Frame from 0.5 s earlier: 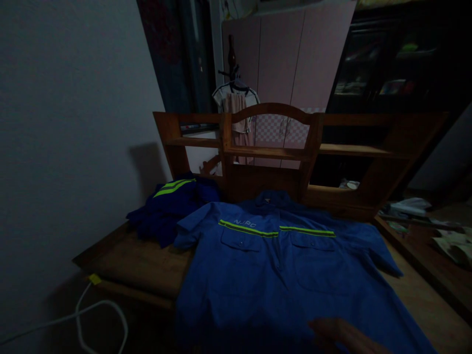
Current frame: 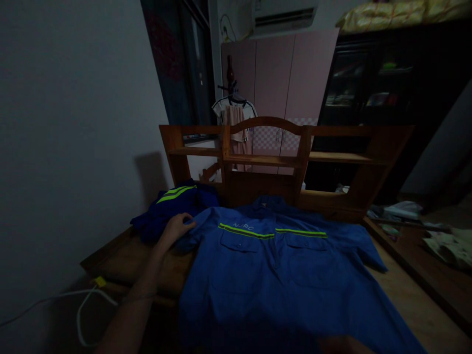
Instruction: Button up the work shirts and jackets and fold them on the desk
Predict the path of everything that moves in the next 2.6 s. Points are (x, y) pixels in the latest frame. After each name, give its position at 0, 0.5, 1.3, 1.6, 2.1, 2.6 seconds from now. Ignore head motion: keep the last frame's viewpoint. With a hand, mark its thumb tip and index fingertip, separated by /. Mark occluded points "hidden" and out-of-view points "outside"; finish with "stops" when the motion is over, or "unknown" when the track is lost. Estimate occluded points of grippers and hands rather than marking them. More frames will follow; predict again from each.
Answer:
left hand: (196, 220)/(193, 216) (183, 207)/(177, 203) (181, 219)/(177, 208) (190, 232)/(182, 223) (176, 240)/(173, 230) (206, 238)/(208, 223)

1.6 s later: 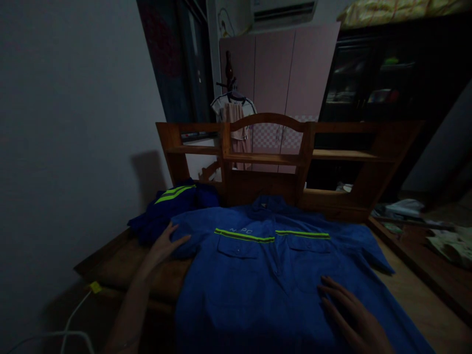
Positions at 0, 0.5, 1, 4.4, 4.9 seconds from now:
left hand: (189, 235)/(181, 225) (174, 243)/(171, 232) (206, 242)/(208, 225) unknown
right hand: (329, 308)/(321, 288) (327, 309)/(320, 288) (327, 310)/(320, 288) (260, 228)/(268, 218) (253, 224)/(263, 216)

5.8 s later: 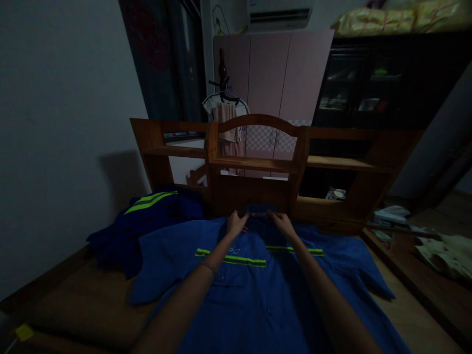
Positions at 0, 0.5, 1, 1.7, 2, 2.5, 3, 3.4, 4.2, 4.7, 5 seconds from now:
left hand: (251, 212)/(246, 214) (245, 216)/(243, 215) (246, 217)/(244, 209) (247, 223)/(241, 205) (246, 222)/(241, 203) (241, 210)/(245, 211) (240, 210)/(241, 213) (241, 213)/(239, 207) (249, 226)/(247, 206) (246, 221)/(246, 209) (250, 219)/(248, 210)
right hand: (270, 213)/(268, 218) (268, 217)/(278, 211) (276, 214)/(276, 213) (279, 209)/(275, 211) (280, 208)/(280, 211) (279, 209)/(281, 213) (279, 212)/(279, 214) (280, 212)/(279, 217) (271, 221)/(276, 206) stops

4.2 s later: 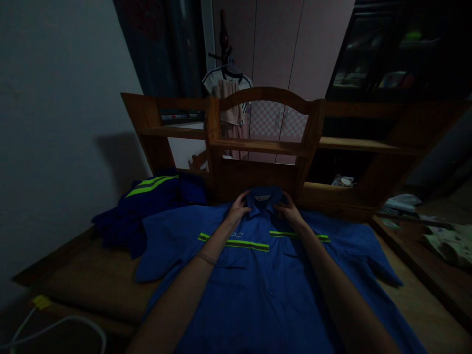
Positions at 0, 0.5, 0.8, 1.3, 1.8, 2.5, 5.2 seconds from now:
left hand: (252, 211)/(250, 191) (249, 206)/(250, 194) (254, 205)/(252, 195) (260, 213)/(259, 201) (258, 215)/(258, 202) (254, 206)/(252, 197) unknown
right hand: (276, 206)/(281, 192) (274, 208)/(280, 193) (275, 209)/(281, 194) (276, 207)/(282, 194) (274, 208)/(282, 194) (263, 220)/(265, 215) unknown

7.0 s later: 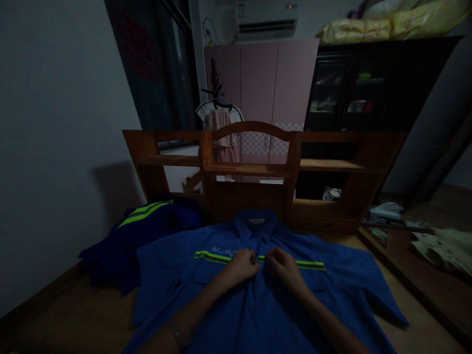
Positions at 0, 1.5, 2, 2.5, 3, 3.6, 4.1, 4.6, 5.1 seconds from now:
blue short-sleeved work shirt with reflective stripe: (260, 290) (254, 296) (253, 297) (252, 297) (257, 299) (257, 297) (257, 300) (258, 301) (259, 296)
left hand: (255, 263)/(256, 265) (250, 251)/(248, 253) (249, 250)/(247, 254) (252, 250)/(249, 253) (258, 262)/(255, 260) (253, 255)/(249, 253) (254, 256)/(250, 254) (251, 246)/(248, 244) (254, 253)/(256, 250)
right hand: (270, 257)/(267, 259) (260, 260)/(256, 260) (258, 261)/(255, 257) (257, 262)/(254, 259) (265, 256)/(262, 248) (271, 252)/(266, 244) (265, 258)/(259, 252) (271, 255)/(267, 243) (264, 252)/(259, 249)

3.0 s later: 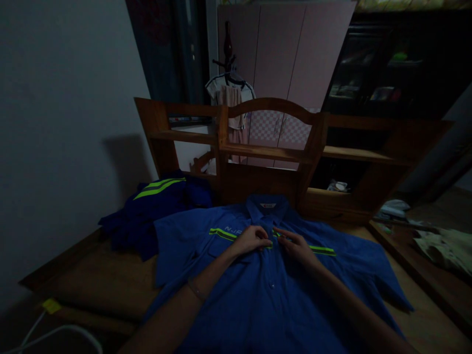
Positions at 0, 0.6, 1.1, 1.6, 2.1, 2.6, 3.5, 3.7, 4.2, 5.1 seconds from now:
left hand: (273, 244)/(269, 241) (268, 236)/(263, 234) (268, 238)/(264, 235) (265, 228)/(261, 226) (268, 235)/(269, 233) (269, 235)/(270, 232) (274, 239)/(274, 237) (273, 238)/(274, 236) (277, 233)/(275, 233) (275, 237)/(272, 235)

